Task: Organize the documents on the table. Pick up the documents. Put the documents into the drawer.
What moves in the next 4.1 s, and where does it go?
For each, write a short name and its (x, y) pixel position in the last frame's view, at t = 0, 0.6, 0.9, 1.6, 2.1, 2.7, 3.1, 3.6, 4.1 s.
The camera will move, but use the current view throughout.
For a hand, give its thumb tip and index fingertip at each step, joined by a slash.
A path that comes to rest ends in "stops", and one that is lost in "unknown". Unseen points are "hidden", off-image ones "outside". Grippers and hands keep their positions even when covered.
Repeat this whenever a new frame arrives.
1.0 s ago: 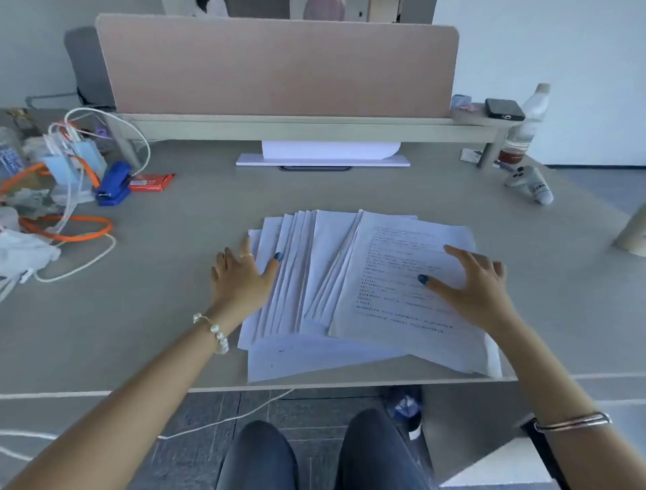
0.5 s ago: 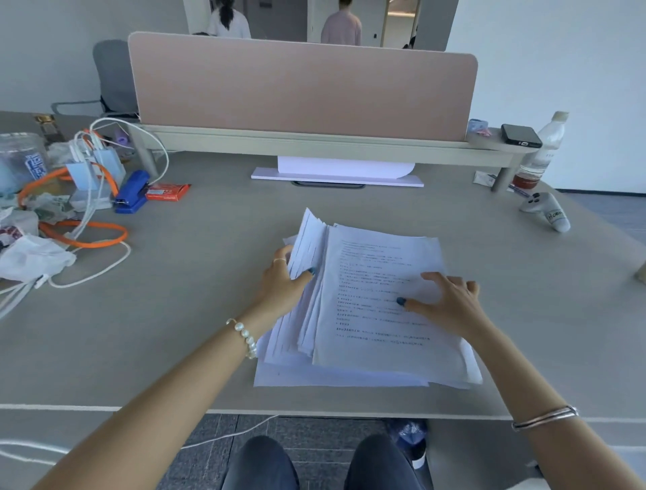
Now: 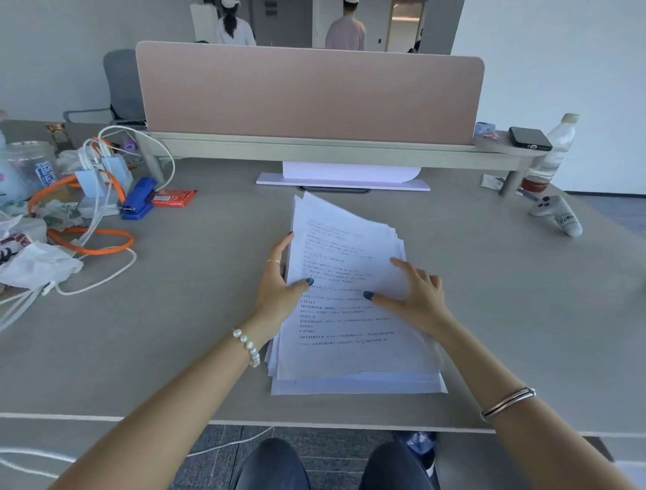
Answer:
stack of printed white documents: (350, 298) (394, 183) (399, 200) (418, 211) (638, 283) outside outside outside outside
left hand: (311, 282)/(295, 235) (339, 198)/(303, 141) (345, 182)/(332, 170) (352, 190)/(351, 177) (491, 218)/(496, 205) outside outside outside outside
right hand: (369, 293)/(393, 256) (441, 203)/(464, 185) (437, 217)/(459, 183) (469, 234)/(478, 213) outside outside outside outside outside

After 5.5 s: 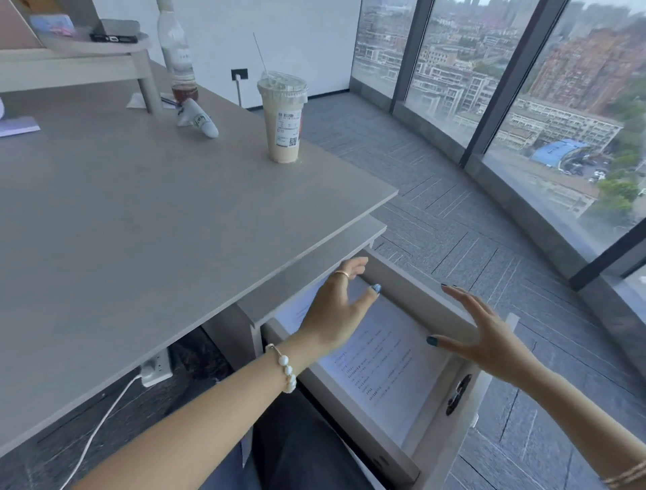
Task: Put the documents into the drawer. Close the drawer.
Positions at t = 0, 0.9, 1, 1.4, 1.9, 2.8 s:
gray cabinet drawer: (394, 369) (387, 362) (383, 359) (358, 336) (334, 313) (325, 301)
left hand: (374, 288)/(368, 259) (304, 247)/(296, 218) (304, 245)/(296, 220) (285, 233)/(280, 210) (283, 241)/(276, 217) (277, 239)/(273, 216)
right hand: (428, 340)/(439, 283) (461, 443)/(489, 342) (450, 432)/(481, 336) (390, 374)/(434, 301) (333, 319)/(381, 267) (310, 298)/(355, 252)

